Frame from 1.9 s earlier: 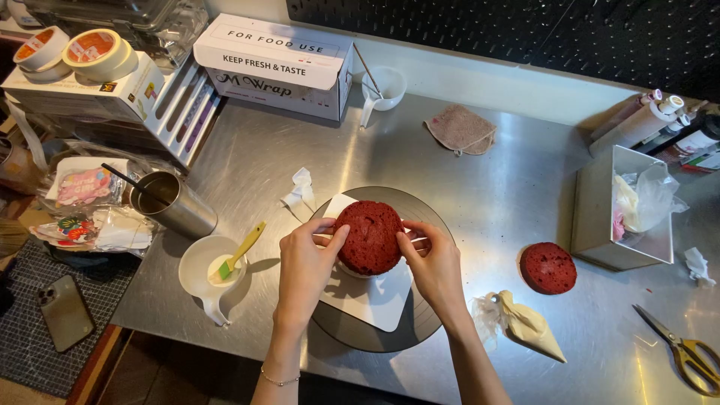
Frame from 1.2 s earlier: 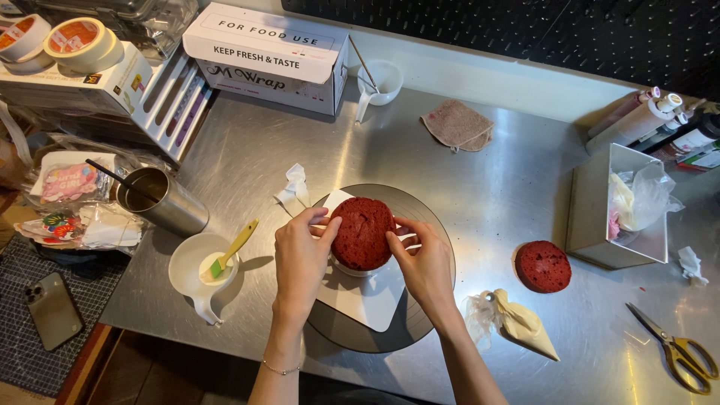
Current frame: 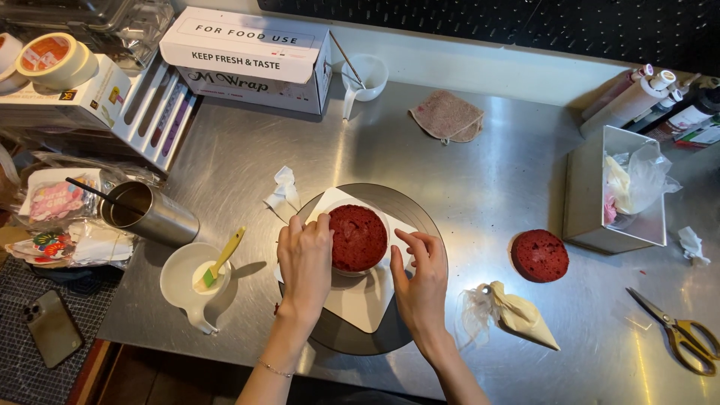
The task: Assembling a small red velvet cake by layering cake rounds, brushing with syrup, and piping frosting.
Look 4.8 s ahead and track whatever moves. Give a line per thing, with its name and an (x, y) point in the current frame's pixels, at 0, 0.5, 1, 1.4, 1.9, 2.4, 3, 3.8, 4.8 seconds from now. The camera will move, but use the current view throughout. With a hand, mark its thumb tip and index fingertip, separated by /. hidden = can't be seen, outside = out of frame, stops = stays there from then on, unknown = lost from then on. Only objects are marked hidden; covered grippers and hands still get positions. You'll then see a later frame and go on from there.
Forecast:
red velvet cake round: (357, 237) (361, 236) (356, 236) (344, 233) (340, 236) (349, 239) (356, 242) (353, 246) (351, 245)
left hand: (328, 235)/(326, 217) (331, 228)/(334, 222) (335, 231)/(336, 227) (304, 244)/(292, 233) (305, 261)/(303, 247) (297, 242)/(298, 231) (316, 234)/(321, 234) (332, 242)/(320, 220) (334, 247)/(327, 232)
right hand: (395, 250)/(396, 233) (386, 215)/(386, 214) (371, 240)/(372, 231) (346, 269)/(337, 252) (344, 263)/(330, 248) (352, 208)/(348, 208) (338, 214)/(341, 217) (335, 218)/(339, 219) (359, 230)/(365, 218)

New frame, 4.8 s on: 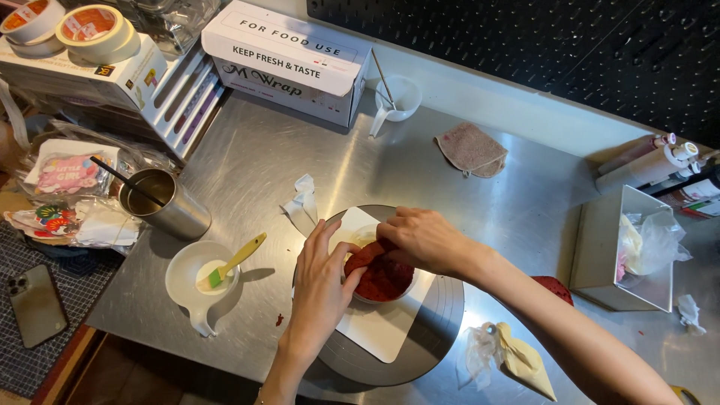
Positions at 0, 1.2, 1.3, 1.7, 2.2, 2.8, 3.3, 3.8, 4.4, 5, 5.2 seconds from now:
left hand: (362, 268)/(357, 253) (395, 270)/(391, 255) (396, 272)/(392, 255) (347, 223)/(361, 216) (323, 274)/(323, 261) (326, 284)/(327, 267) (326, 290)/(322, 272) (318, 291)/(316, 274) (351, 296)/(344, 286) (351, 269)/(340, 260) (352, 265)/(340, 255)
right hand: (386, 253)/(393, 243) (435, 240)/(434, 235) (436, 252)/(433, 247) (434, 258)/(431, 249) (399, 245)/(407, 253) (404, 251)/(409, 262) (417, 257)/(407, 260) (377, 273)/(383, 238) (406, 259)/(405, 236) (404, 256)/(407, 244) (399, 256)/(403, 247)

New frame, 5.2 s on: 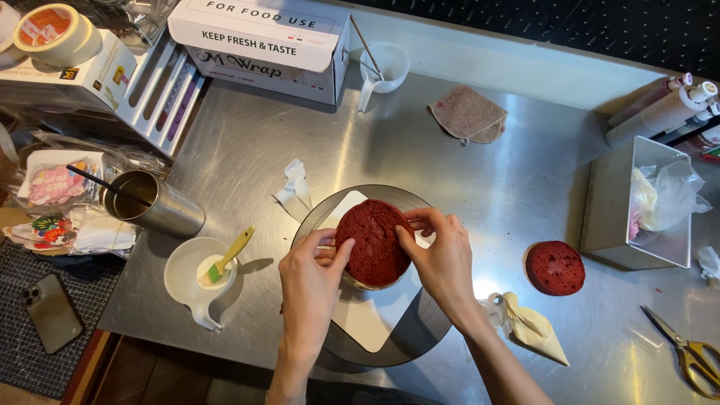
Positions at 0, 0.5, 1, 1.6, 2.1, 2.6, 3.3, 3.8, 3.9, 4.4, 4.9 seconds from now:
red velvet cake round: (374, 242) (376, 248) (379, 252) (376, 253) (375, 250) (368, 251) (379, 250) (376, 251) (372, 252) (365, 257) (371, 256)
round grey turntable: (376, 276) (376, 276) (376, 276) (376, 276) (376, 276) (376, 276) (376, 276) (345, 298) (329, 307) (356, 285) (365, 277)
left hand: (351, 243)/(338, 234) (358, 251)/(342, 237) (361, 245)/(351, 240) (339, 249)/(347, 241) (341, 257)/(349, 239) (340, 255)/(343, 262) (288, 332)/(280, 324) (289, 347)/(286, 341) (295, 328)/(306, 330) (295, 294)/(320, 300) (298, 305)/(319, 309)
right hand: (399, 230)/(403, 220) (400, 247)/(402, 234) (390, 242)/(405, 237) (395, 237)/(404, 246) (401, 242)/(413, 238) (364, 286)/(376, 263) (368, 263)/(357, 246) (364, 253)/(353, 250) (351, 236)/(358, 242) (345, 214)/(349, 241) (365, 210)/(384, 239)

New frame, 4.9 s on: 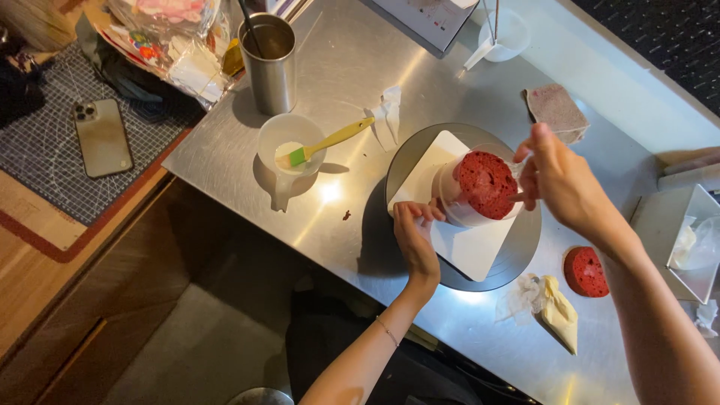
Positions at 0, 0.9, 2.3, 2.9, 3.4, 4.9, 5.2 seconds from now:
cake base in clear collar: (453, 196) (453, 196) (453, 196) (465, 218) (461, 197) (459, 205) (458, 207)
crumpled white tissue: (387, 115) hidden hidden (438, 221) (457, 211) (502, 212) (492, 219)
left hand: (401, 207)/(418, 218) (387, 117)/(389, 116) (508, 205)/(507, 188) (506, 241)/(448, 173) (509, 229)/(439, 176) (470, 242)/(452, 219) (472, 236)/(441, 192)
right hand: (542, 125)/(516, 170) outside/(713, 194) (500, 195)/(491, 189) (506, 219)/(509, 210) (465, 209)/(486, 232) (493, 215)/(506, 222) (498, 224)/(498, 236)

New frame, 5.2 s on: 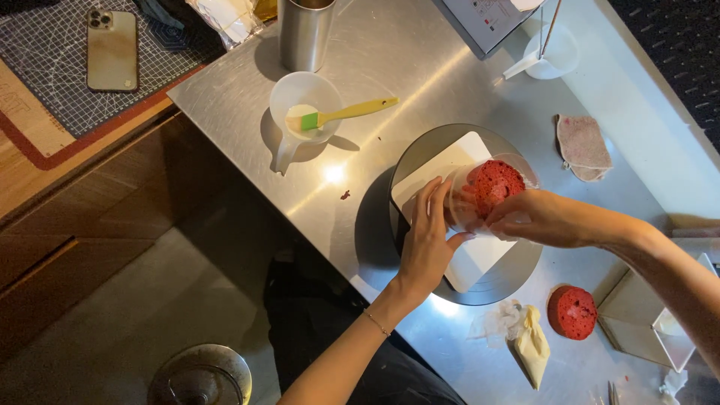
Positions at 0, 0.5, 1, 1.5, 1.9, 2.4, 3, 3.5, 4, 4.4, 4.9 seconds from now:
crumpled white tissue: (491, 227) (485, 227) (484, 226) (483, 226) (485, 219) (476, 210) (467, 215) (467, 209) (600, 221) (558, 266) (558, 266)
left hand: (469, 235)/(450, 182) (465, 233)/(453, 190) (470, 233)/(452, 192) (472, 232)/(453, 190) (474, 232)/(453, 195) (476, 232)/(453, 196) (473, 233)/(453, 198) (473, 234)/(451, 197) (454, 222)/(451, 204) (438, 222)/(444, 223) (481, 160)/(475, 150)
right hand: (499, 229)/(495, 242) (491, 218)/(478, 229) (488, 224)/(498, 240) (487, 217)/(478, 219) (474, 201)/(468, 187) (479, 198)/(478, 177) (478, 216)/(477, 199) (467, 200)/(477, 190) (627, 205)/(636, 214) (517, 204)/(501, 192) (527, 199)/(545, 187)

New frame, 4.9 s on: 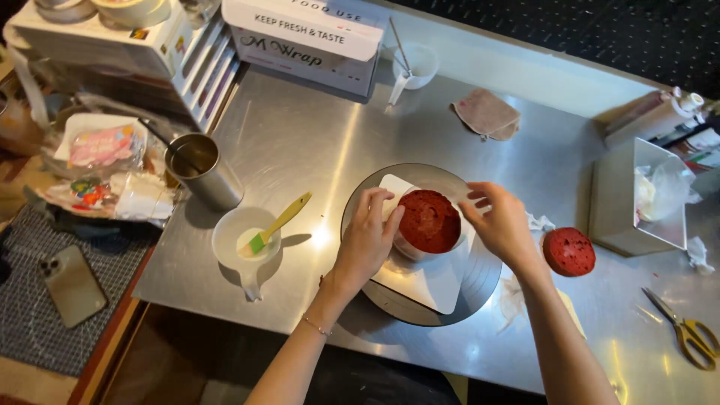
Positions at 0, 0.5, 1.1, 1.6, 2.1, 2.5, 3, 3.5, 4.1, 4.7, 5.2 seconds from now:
white plastic syrup jug: (246, 240) (246, 240) (246, 240) (246, 240) (246, 240) (246, 240) (246, 240) (246, 240) (247, 255) (382, 233) (417, 211)
yellow-green pastry brush: (279, 223) (279, 223) (279, 223) (279, 223) (279, 223) (279, 223) (279, 223) (279, 223) (280, 212) (481, 200) (543, 203)
left hand: (401, 209)/(393, 202) (408, 200)/(412, 195) (411, 199)/(410, 198) (427, 239)/(438, 216) (436, 237)/(443, 206) (465, 210)/(456, 195) (222, 208)/(203, 188) (218, 194)/(151, 176) (265, 285)/(260, 282) (396, 283)/(365, 289) (435, 259)/(405, 264)
right hand: (461, 206)/(469, 187) (464, 201)/(463, 204) (442, 188)/(458, 195) (582, 289)/(551, 268) outside (625, 390)/(620, 385) outside/(443, 377) (294, 232)/(279, 224) (275, 201)/(274, 209) (468, 198)/(456, 196) (527, 197)/(510, 196)

